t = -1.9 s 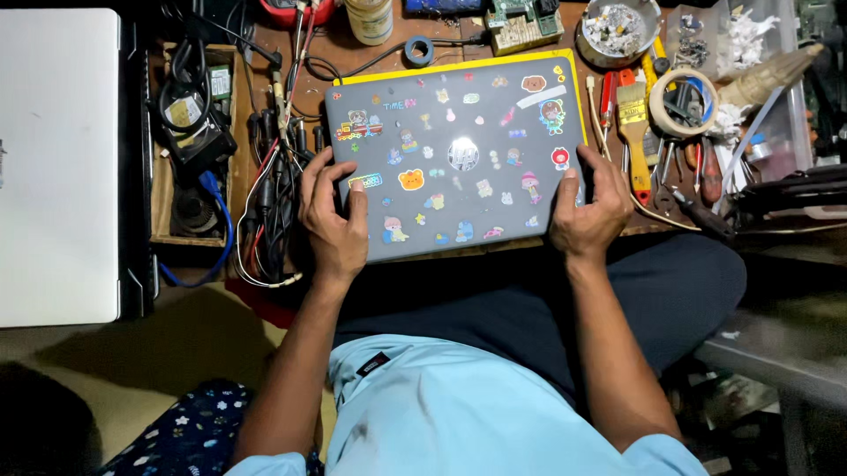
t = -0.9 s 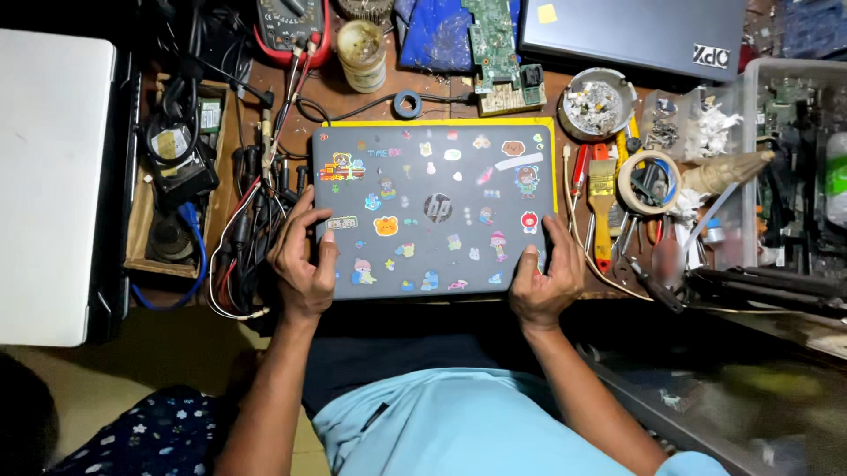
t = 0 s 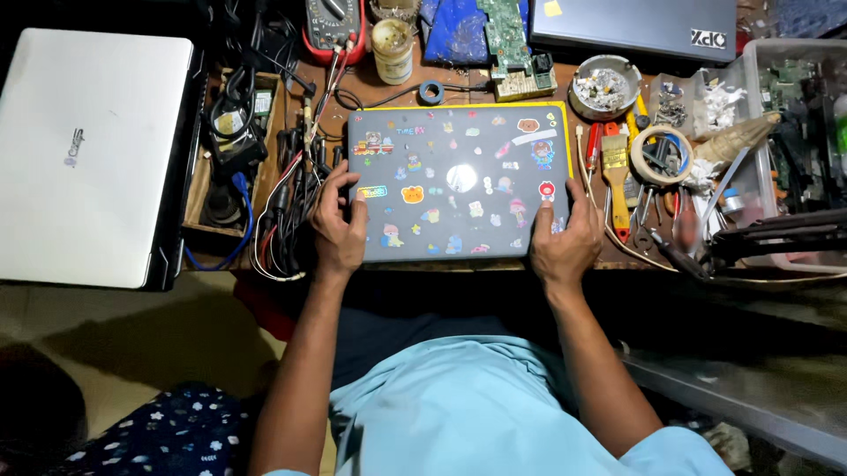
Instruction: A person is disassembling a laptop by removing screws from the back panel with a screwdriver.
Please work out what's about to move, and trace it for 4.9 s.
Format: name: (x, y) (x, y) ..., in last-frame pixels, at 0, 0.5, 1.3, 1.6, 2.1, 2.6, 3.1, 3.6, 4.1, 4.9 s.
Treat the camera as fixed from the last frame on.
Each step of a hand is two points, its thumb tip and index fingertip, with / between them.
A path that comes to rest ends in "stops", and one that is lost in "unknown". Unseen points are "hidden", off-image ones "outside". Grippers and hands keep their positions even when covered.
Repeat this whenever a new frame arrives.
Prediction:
gray HP laptop with stickers: (458, 182) (458, 184) (478, 215) (473, 203) (458, 201) stops
long black laptop battery: hidden hidden (468, 145) (470, 125) (459, 118) (457, 108) (459, 111) stops
left hand: (358, 196)/(355, 178) (370, 171)/(350, 153) (357, 221)/(341, 153) (381, 225)/(359, 152) (365, 194)/(356, 151) (367, 185)/(364, 142) (369, 192)/(367, 150) (366, 187)/(360, 147) (369, 177)/(350, 146) (502, 196)/(485, 150)
right hand: (547, 203)/(567, 177) (544, 168)/(565, 169) (595, 202)/(616, 158) (569, 197)/(581, 122) (530, 186)/(545, 136) (534, 177)/(551, 128) (528, 177)/(547, 131) (524, 180)/(543, 135) (548, 188)/(560, 149) (598, 235)/(606, 235)

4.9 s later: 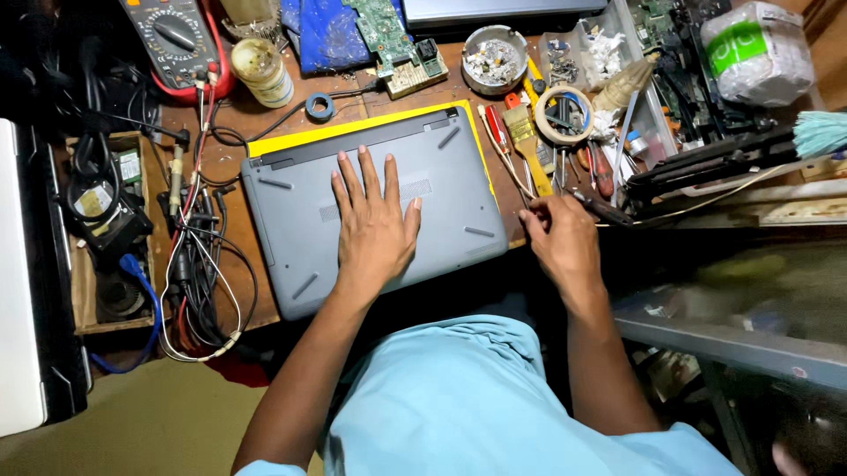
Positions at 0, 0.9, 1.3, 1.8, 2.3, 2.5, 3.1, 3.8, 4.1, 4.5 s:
red-handled screwdriver: (503, 143) (513, 130) (611, 101) (549, 81) (440, 89) (432, 95) (427, 98) (496, 157) (485, 178) (514, 170)
long black laptop battery: (355, 140) (355, 140) (355, 140) (355, 140) (355, 140) (355, 140) (355, 140) (378, 140) (380, 136) (358, 118)
left hand: (419, 203)/(389, 160) (409, 207)/(383, 169) (410, 199)/(389, 167) (455, 140)/(443, 108) (397, 141)/(391, 122) (329, 170)/(292, 149) (310, 183)/(266, 166) (402, 165)/(357, 130) (402, 157)/(357, 143) (391, 143)/(347, 153)
right hand: (524, 211)/(531, 209) (516, 174)/(507, 170) (511, 134)/(514, 125) (487, 99)/(484, 97) (460, 122)/(456, 119) (452, 132)/(450, 125) (450, 135)/(448, 125) (479, 187)/(486, 186) (464, 216)/(499, 189) (486, 204)/(509, 182)

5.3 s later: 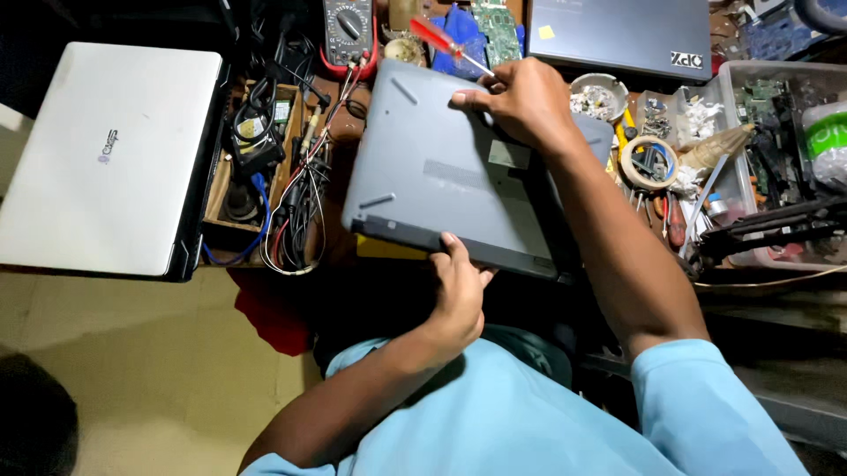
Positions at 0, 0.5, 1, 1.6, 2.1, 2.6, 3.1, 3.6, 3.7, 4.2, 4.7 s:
red-handled screwdriver: (458, 52) (428, 96) (428, 110) (551, 143) (563, 201) (573, 193) (572, 190) (572, 188) (573, 187) (519, 209) (442, 250)
left hand: (443, 233)/(458, 244) (445, 234)/(457, 247) (449, 235)/(470, 260) (369, 221)/(369, 215) (379, 240)/(358, 206) (380, 237)/(359, 206) stops
right hand: (454, 95)/(486, 87) (426, 124)/(452, 104) (428, 124)/(449, 120) (552, 170)/(555, 170) (554, 242)/(575, 236) (545, 240)/(579, 236) (555, 232)/(578, 229) (543, 237)/(577, 234) (541, 238)/(578, 234) (497, 246)/(537, 231) (482, 256)/(482, 231)

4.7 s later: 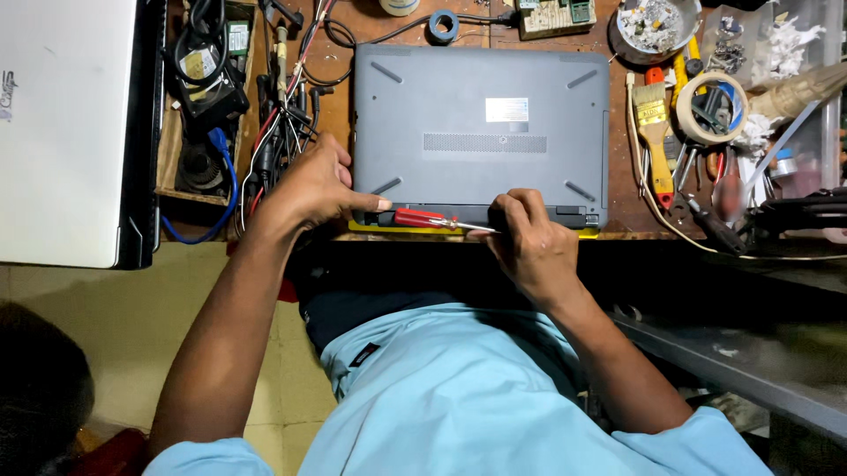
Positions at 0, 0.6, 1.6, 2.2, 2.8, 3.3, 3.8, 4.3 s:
red-handled screwdriver: (447, 222) (449, 239) (437, 96) (469, 100) (535, 101) (608, 91) (730, 110) (682, 146)
long black laptop battery: (478, 214) (479, 229) (411, 114) (274, 80) (269, 64) (276, 61) (276, 70) (269, 85)
left hand: (380, 204)/(344, 166) (384, 210)/(344, 167) (450, 202)/(429, 155) (293, 147)/(251, 114) (271, 131)/(258, 109) (271, 123)/(252, 96) (276, 131)/(267, 100) (293, 158)/(284, 129)
right hand: (494, 228)/(496, 201) (480, 239)/(486, 216) (430, 159)/(424, 157) (469, 148)/(448, 160) (519, 144)/(500, 139) (590, 144)/(569, 141) (681, 160)/(688, 140) (609, 170)/(631, 159)

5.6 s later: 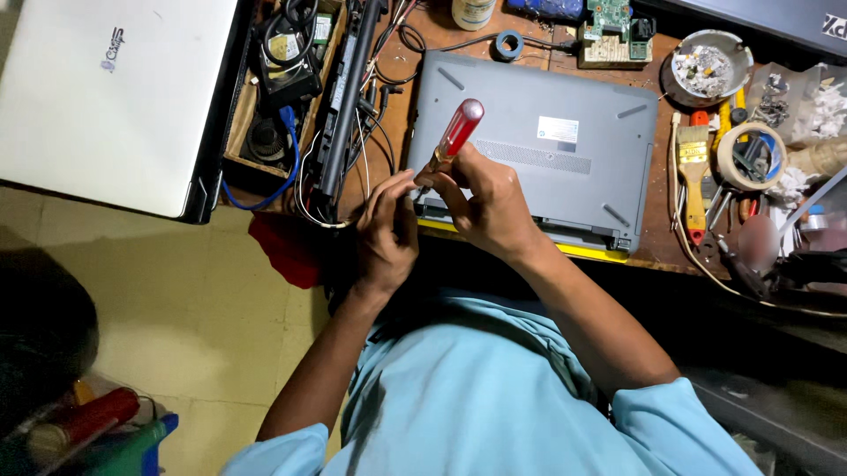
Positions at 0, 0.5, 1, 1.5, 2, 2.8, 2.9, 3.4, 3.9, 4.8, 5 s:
red-handled screwdriver: (445, 153) (439, 180) (432, 178) (418, 159) (398, 194) (416, 162) (415, 158) (433, 165) (416, 156) (531, 147) (519, 160)
left hand: (405, 201)/(417, 185) (408, 201)/(416, 202) (408, 201)/(413, 198) (419, 195)/(420, 187) (417, 209)/(409, 219) (426, 185)/(429, 189) (425, 186)/(425, 185) (415, 187)/(414, 187) (429, 196)/(410, 187) (449, 198)/(467, 179) (446, 204)/(468, 190)
right hand: (426, 175)/(430, 170) (442, 190)/(423, 194) (443, 190)/(427, 190) (383, 186)/(382, 153) (394, 185)/(402, 218) (408, 178)/(401, 184) (410, 178)/(404, 180) (400, 190)/(400, 174) (409, 181)/(405, 180) (492, 170)/(494, 165) (491, 177)/(493, 176)

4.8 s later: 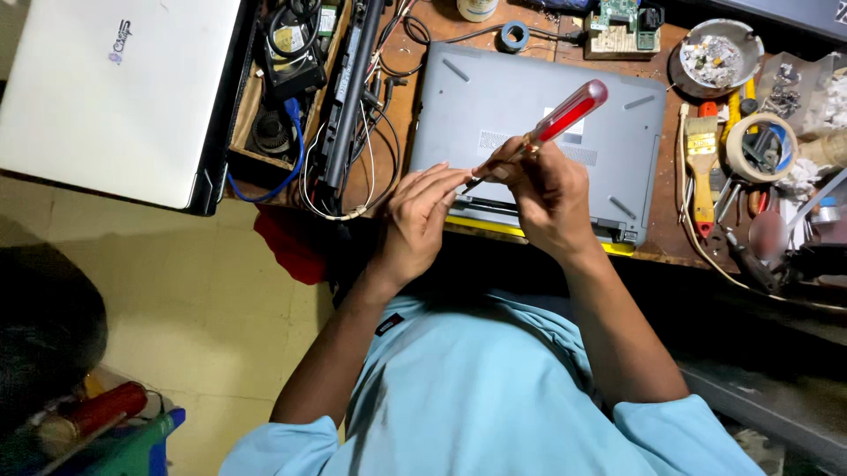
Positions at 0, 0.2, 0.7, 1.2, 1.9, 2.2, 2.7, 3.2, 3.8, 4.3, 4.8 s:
red-handled screwdriver: (535, 138) (523, 151) (493, 168) (505, 167) (488, 163) (487, 171) (490, 173) (492, 179) (547, 155) (692, 165) (667, 195)
left hand: (452, 190)/(469, 171) (449, 197)/(471, 182) (485, 200)/(481, 186) (482, 192)/(474, 196) (492, 189)/(482, 184) (484, 194)/(471, 184) (476, 187)/(473, 190) (484, 194)/(472, 192) (488, 210)/(477, 189) (544, 185)/(541, 185) (552, 201)/(568, 189)
right hand: (495, 161)/(497, 155) (494, 169)/(495, 167) (475, 177)/(475, 173) (519, 131)/(502, 173) (473, 184)/(479, 182) (463, 194)/(466, 179) (467, 187)/(466, 182) (469, 192)/(472, 188) (495, 178)/(491, 171) (630, 177)/(627, 166) (614, 199)/(615, 195)

